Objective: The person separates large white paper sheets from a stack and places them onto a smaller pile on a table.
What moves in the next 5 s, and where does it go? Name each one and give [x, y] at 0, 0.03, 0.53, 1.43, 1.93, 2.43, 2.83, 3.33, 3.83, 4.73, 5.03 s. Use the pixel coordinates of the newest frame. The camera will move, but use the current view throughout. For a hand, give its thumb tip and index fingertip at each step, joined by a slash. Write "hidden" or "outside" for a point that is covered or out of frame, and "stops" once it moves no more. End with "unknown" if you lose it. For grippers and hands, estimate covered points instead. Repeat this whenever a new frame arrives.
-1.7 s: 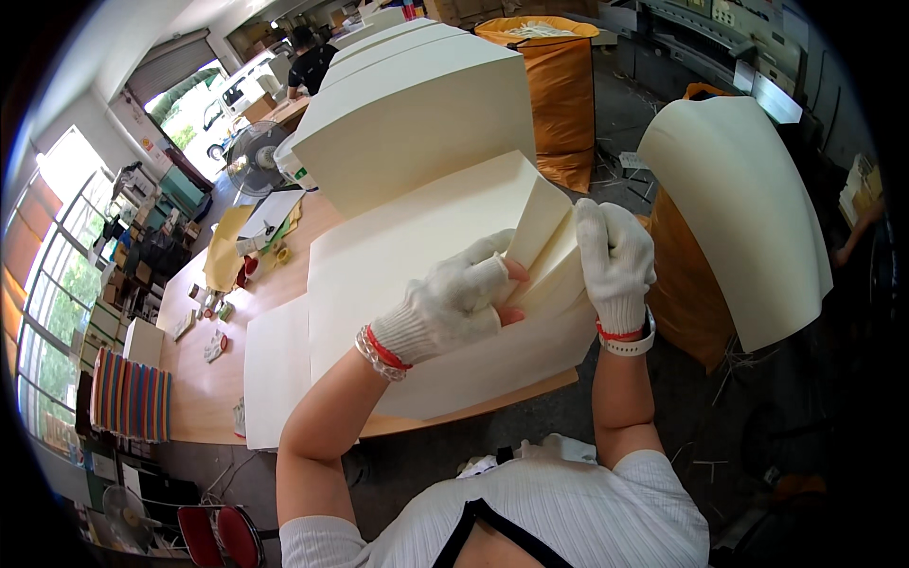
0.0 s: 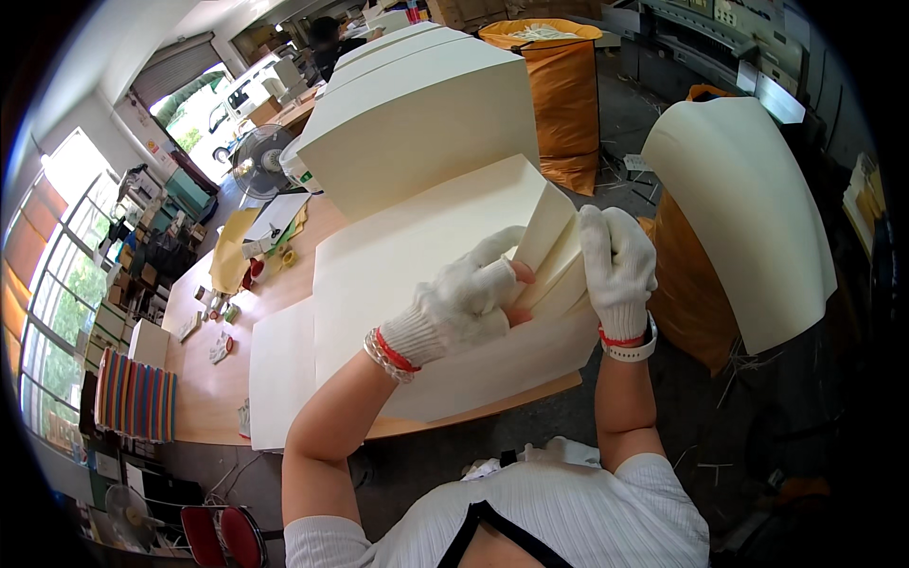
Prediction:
left hand: [502, 304]/[529, 277] [503, 300]/[528, 274] [518, 312]/[530, 279] [510, 306]/[532, 282] [519, 307]/[529, 280] [519, 305]/[505, 292] [521, 312]/[517, 297] [522, 312]/[503, 304] [512, 305]/[531, 288] [509, 302]/[524, 292] [520, 312]/[523, 297]
right hand: [587, 223]/[584, 216] [587, 223]/[584, 215] [589, 224]/[587, 217] [586, 225]/[586, 227] [587, 222]/[590, 227] stops

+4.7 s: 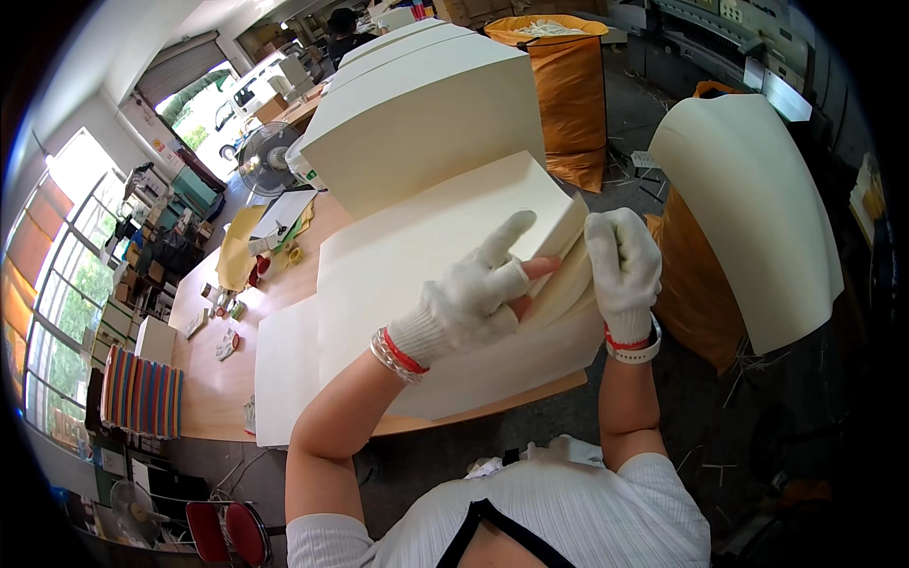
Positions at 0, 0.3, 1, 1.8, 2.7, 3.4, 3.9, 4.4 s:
left hand: [513, 301]/[527, 291] [523, 311]/[526, 296] [521, 310]/[533, 288] [523, 311]/[533, 289] [518, 307]/[521, 292] [514, 309]/[530, 290] [510, 302]/[529, 278] [557, 304]/[570, 242]
right hand: [591, 218]/[594, 230] [595, 218]/[597, 231] [595, 217]/[599, 232] [594, 220]/[598, 235] [598, 224]/[601, 239] [599, 223]/[601, 233] [591, 249]/[597, 235] [571, 294]/[566, 271]

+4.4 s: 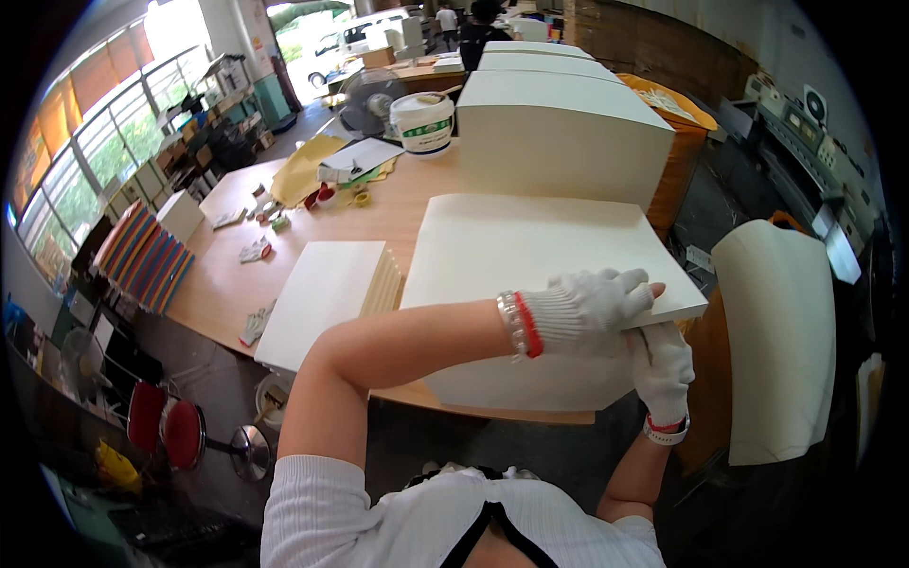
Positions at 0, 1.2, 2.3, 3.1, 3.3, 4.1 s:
bundle of large white paper sheets: [537, 256] [277, 177] [328, 308] [325, 308] [325, 308] [312, 298]
left hand: [621, 336]/[649, 290] [208, 183]/[193, 164] [269, 370]/[271, 350] [260, 369]/[268, 352] [259, 366]/[265, 348] [264, 334]/[253, 313]
right hand: [635, 333]/[638, 312] [409, 354]/[414, 320] [336, 391]/[351, 351] [342, 389]/[347, 357] [342, 390]/[347, 358] [650, 329]/[653, 311]

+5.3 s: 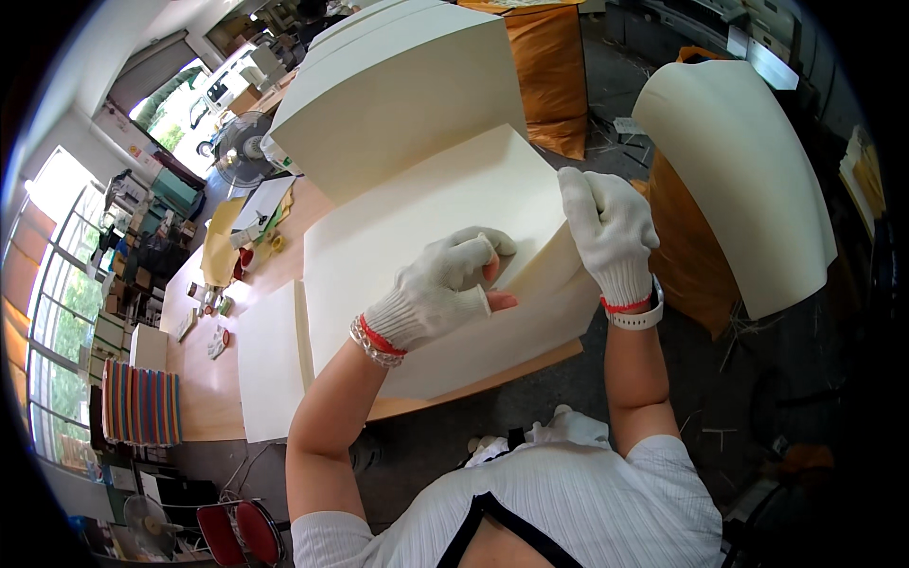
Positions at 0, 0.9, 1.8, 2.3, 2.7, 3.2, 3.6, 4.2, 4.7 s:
left hand: [494, 297]/[479, 282] [492, 290]/[514, 262] [502, 286]/[519, 256] [502, 283]/[518, 248] [490, 281]/[521, 248] [493, 277]/[517, 257] [502, 283]/[512, 264] [507, 283]/[520, 258] [508, 285]/[514, 266]

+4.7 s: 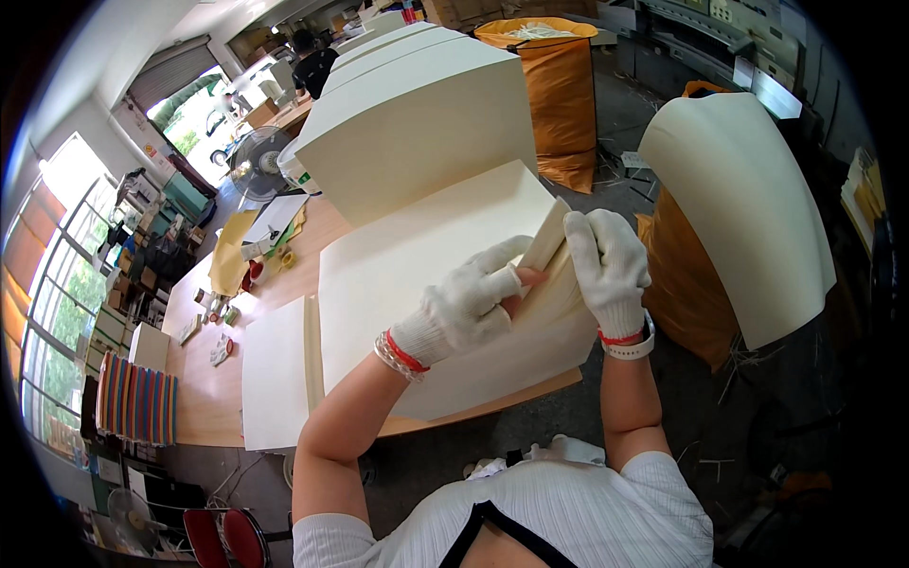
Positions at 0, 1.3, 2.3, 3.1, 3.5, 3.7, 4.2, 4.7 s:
right hand: [572, 235]/[570, 218] [578, 235]/[574, 222] [580, 230]/[577, 229] [580, 226]/[580, 231] stops

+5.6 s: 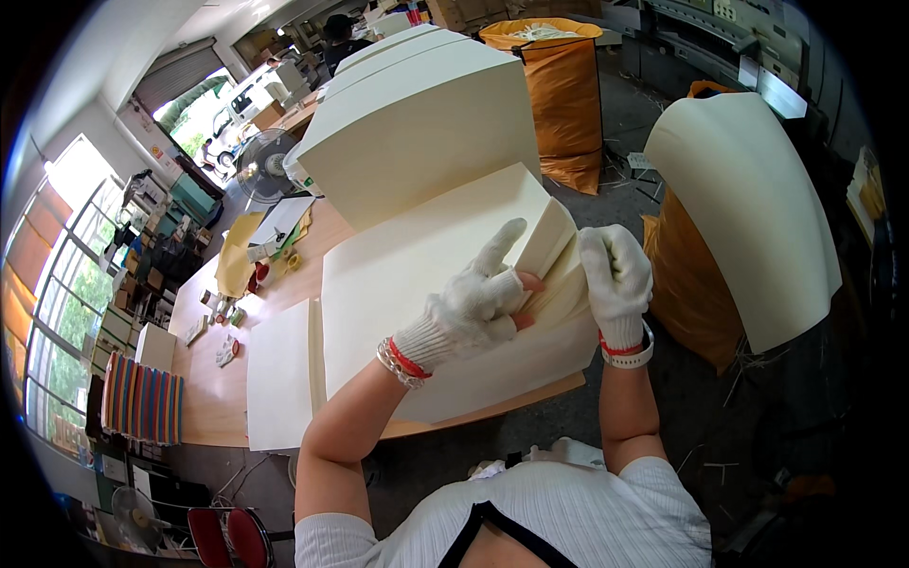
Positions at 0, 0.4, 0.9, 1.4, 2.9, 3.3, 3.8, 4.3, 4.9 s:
bundle of large white paper sheets: [440, 264] [442, 264] [438, 264] [430, 250] [301, 365] [303, 376] [300, 378] [283, 378] [283, 378]
left hand: [519, 317]/[531, 293] [520, 325]/[531, 303] [515, 308]/[545, 277] [510, 288]/[513, 246] [264, 392]/[252, 375] [279, 451]/[274, 438] [277, 448]/[272, 439] [263, 441]/[258, 432] [261, 388]/[242, 380]
right hand: [582, 235]/[587, 247] [585, 237]/[589, 248] [608, 252]/[614, 234] [546, 292]/[543, 274] [333, 395]/[340, 380] [343, 445]/[332, 409] [342, 445]/[330, 412] [357, 462]/[351, 443] [650, 280]/[651, 256]

